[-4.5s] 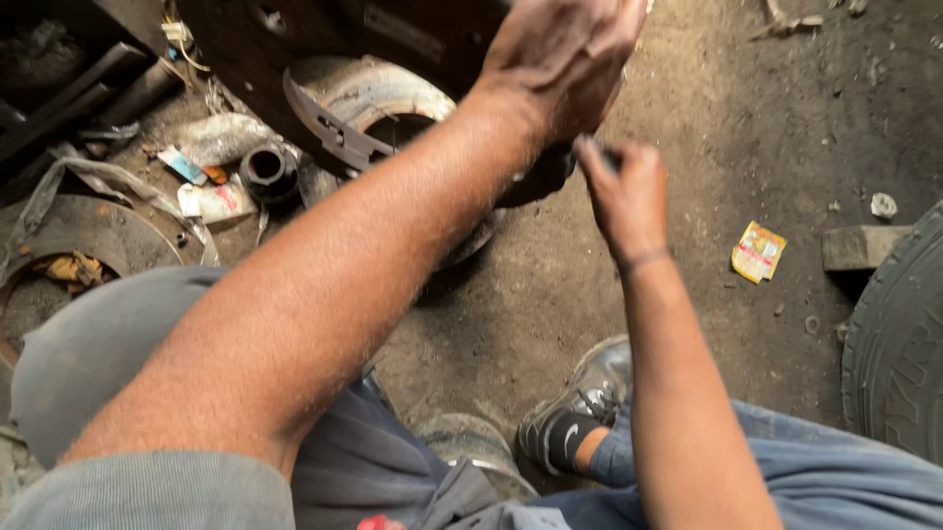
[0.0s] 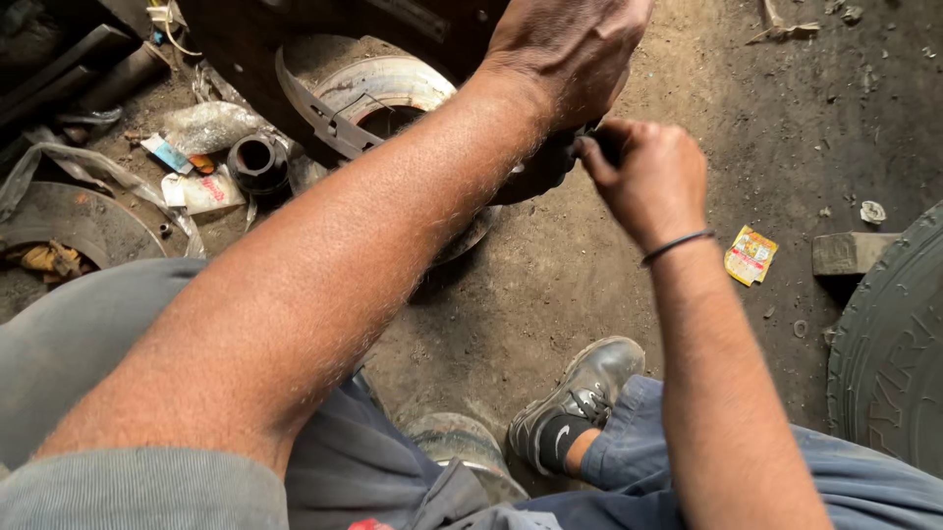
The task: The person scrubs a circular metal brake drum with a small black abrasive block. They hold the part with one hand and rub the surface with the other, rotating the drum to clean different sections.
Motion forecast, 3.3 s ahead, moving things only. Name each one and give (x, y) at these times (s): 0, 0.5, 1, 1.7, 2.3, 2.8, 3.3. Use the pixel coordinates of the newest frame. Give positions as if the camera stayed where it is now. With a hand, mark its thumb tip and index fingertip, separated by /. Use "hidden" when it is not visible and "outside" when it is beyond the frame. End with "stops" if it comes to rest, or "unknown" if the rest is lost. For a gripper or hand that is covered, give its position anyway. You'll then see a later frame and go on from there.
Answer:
dark circular metal brake drum: hidden (390, 46) (397, 44) (415, 39) (416, 56) (415, 36) (406, 33)
small black abrasive block: (598, 144) (623, 136) (606, 140) (593, 153) (605, 161) (596, 146) (610, 149)
right hand: (582, 133)/(596, 121) (621, 123)/(609, 143) (605, 136)/(607, 133) (579, 154)/(581, 169) (578, 158)/(593, 165) (573, 150)/(585, 150) (580, 136)/(596, 153)

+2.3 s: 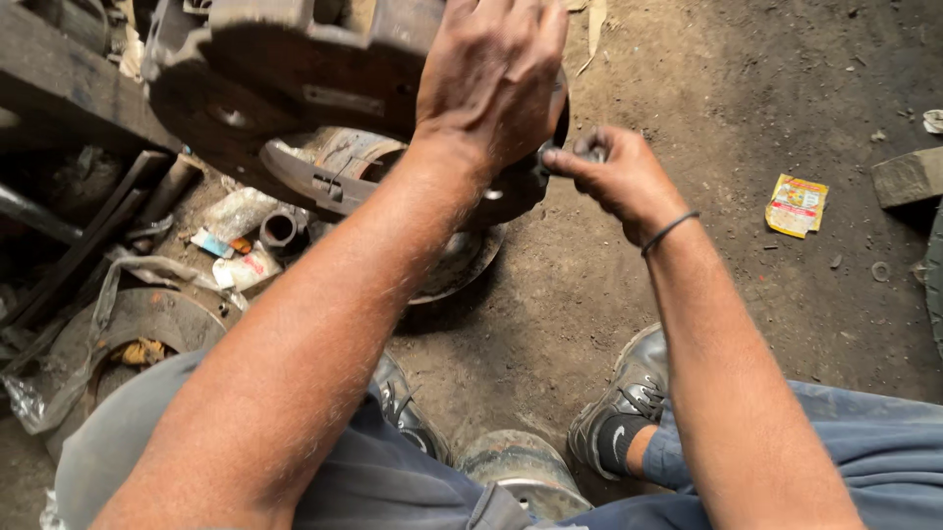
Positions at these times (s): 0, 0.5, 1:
dark circular metal brake drum: (358, 115) (352, 98) (345, 96)
left hand: (533, 36)/outside (534, 26)/(531, 11) (540, 28)/(526, 19)
right hand: (548, 158)/(568, 160) (543, 151)/(557, 147) (546, 136)/(568, 147)

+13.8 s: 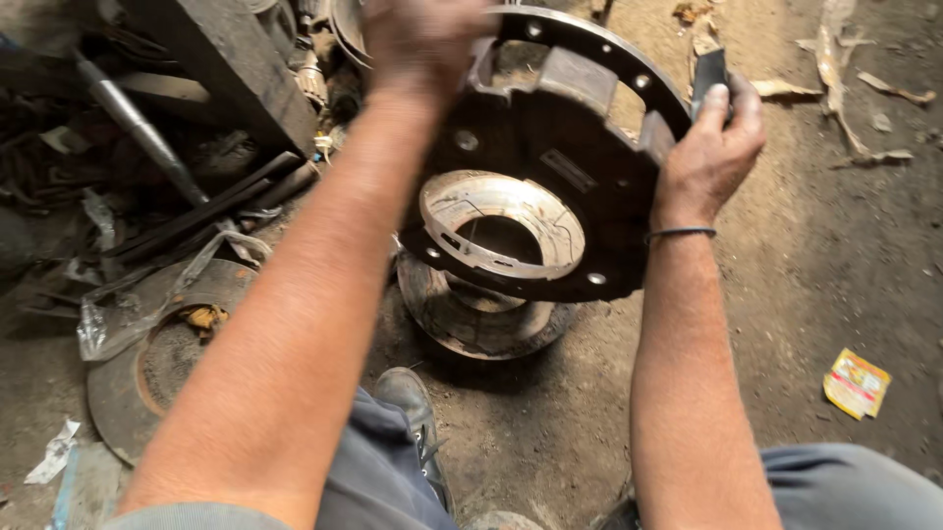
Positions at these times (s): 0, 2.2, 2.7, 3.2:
dark circular metal brake drum: (538, 159) (508, 178) stops
small black abrasive block: (709, 79) hidden (697, 190) (687, 187)
right hand: (722, 89)/(724, 75) (643, 261)/(633, 246) (713, 198)/(698, 192) (704, 194)/(694, 187)

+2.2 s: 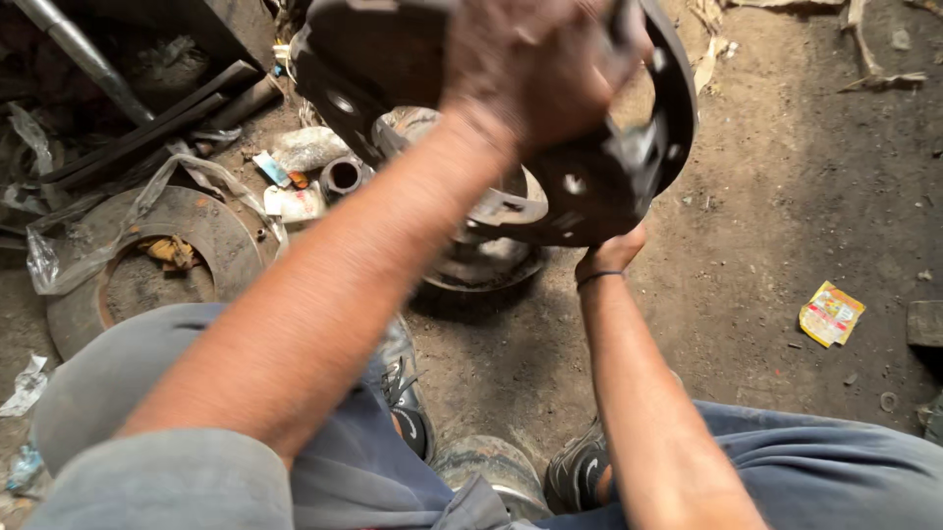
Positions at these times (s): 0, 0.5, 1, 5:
small black abrasive block: hidden (703, 122) (690, 119) (666, 184)
right hand: (635, 204)/(626, 188) (720, 131)/(703, 124) (709, 127)/(698, 118) (658, 176)/(656, 163)

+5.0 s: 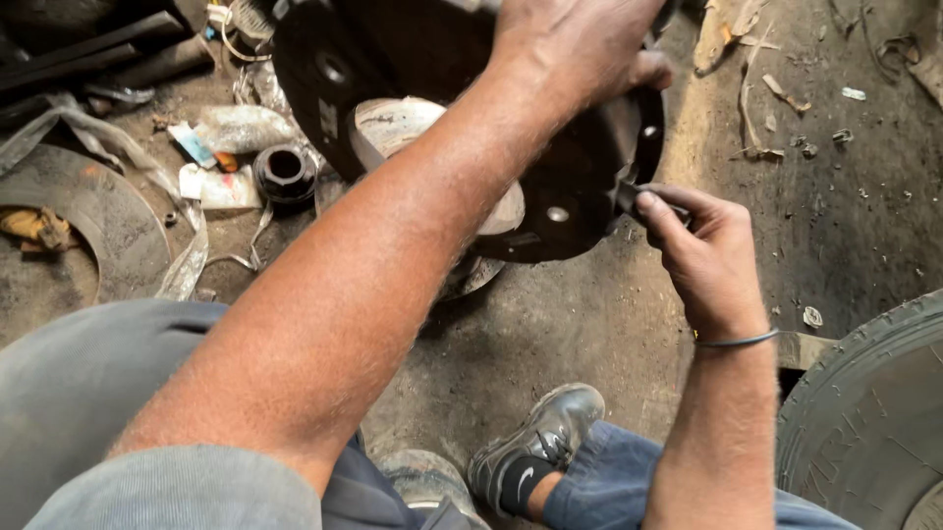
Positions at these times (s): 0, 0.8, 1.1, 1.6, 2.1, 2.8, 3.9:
small black abrasive block: (642, 203) (672, 172) (670, 165) (646, 187) (651, 181) (646, 191) (652, 165)
right hand: (638, 195)/(633, 182) (646, 157)/(649, 146) (640, 157)/(640, 147) (621, 184)/(619, 171) (629, 187)/(623, 175) (629, 193)/(622, 175) (630, 172)/(628, 159)

